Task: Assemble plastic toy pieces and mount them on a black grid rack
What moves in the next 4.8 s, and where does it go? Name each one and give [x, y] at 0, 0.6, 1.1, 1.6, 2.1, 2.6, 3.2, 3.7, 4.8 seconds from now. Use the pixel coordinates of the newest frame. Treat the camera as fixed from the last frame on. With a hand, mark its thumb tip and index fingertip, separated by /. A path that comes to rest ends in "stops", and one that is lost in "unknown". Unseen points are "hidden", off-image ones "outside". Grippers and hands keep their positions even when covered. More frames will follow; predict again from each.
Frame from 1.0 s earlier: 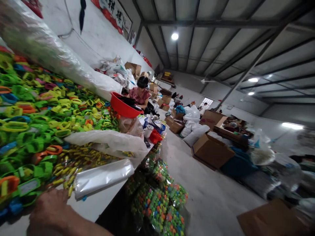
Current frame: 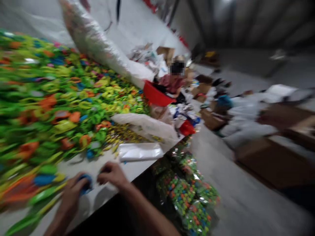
blue toy watch: [86, 183] [86, 187] [90, 184] [90, 190] [90, 193] [91, 195] [63, 184] hidden [72, 166]
blue toy watch: [90, 155] [90, 155] [90, 155] [90, 155] [90, 155] [90, 155] [90, 155] [84, 154] [79, 189]
small yellow screwdriver: hidden [97, 176] [100, 176] [100, 177] [98, 188] [97, 187] [74, 175] hidden hidden
small yellow screwdriver: hidden hidden hidden hidden hidden hidden hidden [101, 162] [98, 176]
left hand: [92, 182]/[91, 186] [87, 182]/[90, 177] [96, 182]/[91, 181] [97, 184]/[95, 185] [99, 189]/[97, 190] [98, 193]/[100, 189] [75, 182]/[75, 173] [82, 156]/[87, 150] [81, 184]/[85, 182]
right hand: [92, 180]/[100, 175] [98, 174]/[102, 172] [96, 178]/[101, 176] [97, 179]/[100, 177] [96, 185]/[98, 184] [93, 188]/[98, 186] [95, 162]/[97, 162] [104, 163]/[104, 163] [93, 180]/[100, 173]

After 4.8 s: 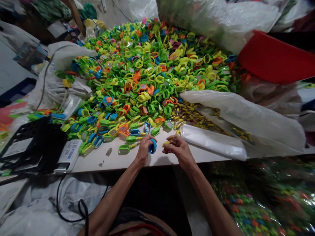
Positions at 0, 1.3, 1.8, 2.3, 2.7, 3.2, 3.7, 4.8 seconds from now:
blue toy watch: [153, 146] hidden [125, 131] stops
green toy watch: [155, 131] [155, 131] [159, 137] [163, 145] [164, 148] [163, 148] [160, 150] [157, 152]
small yellow screwdriver: [166, 144] hidden hidden hidden [135, 126] stops
small yellow screwdriver: hidden hidden [174, 133] [173, 138] [170, 144] [170, 146] [164, 148] [161, 150]
left hand: [154, 143]/[156, 143] [146, 136]/[145, 133] unknown
right hand: [163, 145]/[167, 141] [168, 137]/[170, 134] [171, 138]/[174, 129] [166, 148]/[171, 147] [169, 144]/[171, 144] [167, 145]/[168, 147] [165, 148]/[164, 148] [162, 148]/[161, 149]

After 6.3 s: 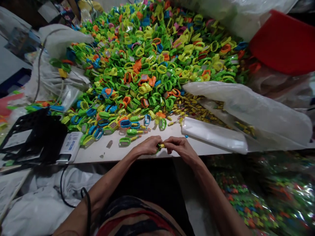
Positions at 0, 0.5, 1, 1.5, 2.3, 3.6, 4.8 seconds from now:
green toy watch: [158, 147] [159, 148] [159, 143] [135, 144] stops
green toy watch: [162, 123] [162, 123] [162, 123] [162, 123] [167, 128] [164, 148] [156, 153]
small yellow screwdriver: [162, 146] [161, 147] [164, 144] [145, 141] stops
small yellow screwdriver: hidden hidden hidden [171, 124] [176, 130] [170, 144] [167, 148]
left hand: [157, 147]/[161, 150] [156, 149]/[160, 152] [164, 146]/[163, 146] [147, 129]/[147, 126] [170, 133]/[171, 123] [173, 154]/[170, 149] [171, 151]/[164, 152]
right hand: [164, 143]/[163, 146] [162, 147]/[161, 149] [165, 143]/[165, 142] [172, 127]/[169, 124] [174, 131]/[174, 130] [173, 144]/[171, 142] [172, 151]/[169, 150]

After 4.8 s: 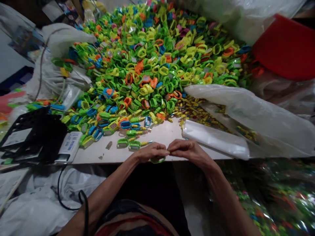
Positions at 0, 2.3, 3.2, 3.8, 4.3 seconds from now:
green toy watch: [157, 158] hidden [131, 138] stops
yellow toy watch: [153, 117] [179, 146] [184, 163] [179, 165] [175, 159]
right hand: [173, 156]/[170, 155] [183, 137]/[174, 141] [188, 154]/[186, 155] [178, 158]/[177, 158] [180, 156]/[179, 160]

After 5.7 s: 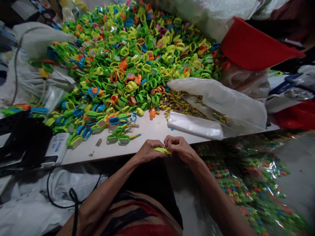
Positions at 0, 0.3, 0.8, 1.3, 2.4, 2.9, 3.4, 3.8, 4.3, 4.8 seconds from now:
yellow toy watch: [161, 151] [163, 151] [161, 150] [153, 138] [142, 133] [143, 136] [141, 139] [138, 136] [135, 132] [132, 128]
orange toy watch: [153, 113] [153, 113] [153, 113] [153, 113] [153, 113] [153, 113] [153, 113] [150, 115] [148, 118] [146, 135]
small yellow screwdriver: hidden hidden hidden hidden [149, 129] [149, 132] [147, 140] hidden hidden hidden
small yellow screwdriver: hidden hidden hidden hidden hidden hidden hidden hidden [161, 107] [151, 128]
left hand: [168, 156]/[167, 151] [168, 156]/[168, 152] [167, 155]/[165, 155] [160, 141]/[155, 140] [149, 134]/[147, 131] [151, 138]/[150, 134] [147, 142]/[145, 141] [148, 119]/[147, 116] [151, 119]/[149, 121] [149, 130]/[149, 132]
right hand: [168, 149]/[171, 151] [170, 150]/[172, 151] [164, 148]/[169, 151] [157, 134]/[157, 136] [148, 129]/[149, 128] [149, 132]/[150, 133] [148, 136]/[148, 139] [166, 112]/[164, 113] [160, 108]/[160, 109] [152, 128]/[152, 128]

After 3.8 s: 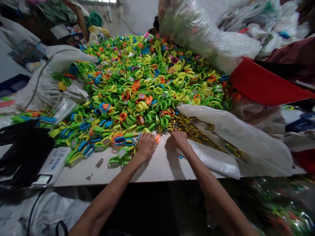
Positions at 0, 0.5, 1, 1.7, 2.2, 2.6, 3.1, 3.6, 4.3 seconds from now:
blue toy watch: [139, 137] [139, 137] [139, 137] [139, 137] [145, 139] [150, 140] [157, 163] [157, 163] hidden
yellow toy watch: [145, 165] [142, 161] [140, 156] [140, 156] [140, 156] [140, 156] [140, 156] hidden hidden
orange toy watch: [157, 139] [156, 144] [154, 166] [155, 173] [154, 161] [153, 153] [152, 145] stops
yellow toy watch: [147, 131] [147, 131] [147, 131] [147, 131] [147, 131] [144, 131] [140, 130] [148, 153] [152, 163]
small yellow screwdriver: hidden [171, 132] [161, 160] [161, 166] hidden hidden hidden hidden hidden
small yellow screwdriver: hidden hidden hidden hidden hidden hidden [171, 134] [156, 157] [158, 162]
left hand: [155, 143]/[154, 139] [159, 145]/[157, 146] [157, 160]/[157, 161] [161, 165]/[159, 171] [145, 137]/[146, 135] [149, 131]/[148, 130] [144, 131]/[142, 132] [149, 152]/[149, 151] [154, 165]/[155, 167]
right hand: [175, 137]/[172, 137] [170, 134]/[169, 134] [162, 159]/[161, 159] [162, 167]/[160, 168] [173, 139]/[171, 136] [174, 132]/[172, 131] [170, 130]/[169, 131] [156, 156]/[155, 156] [160, 164]/[157, 161]

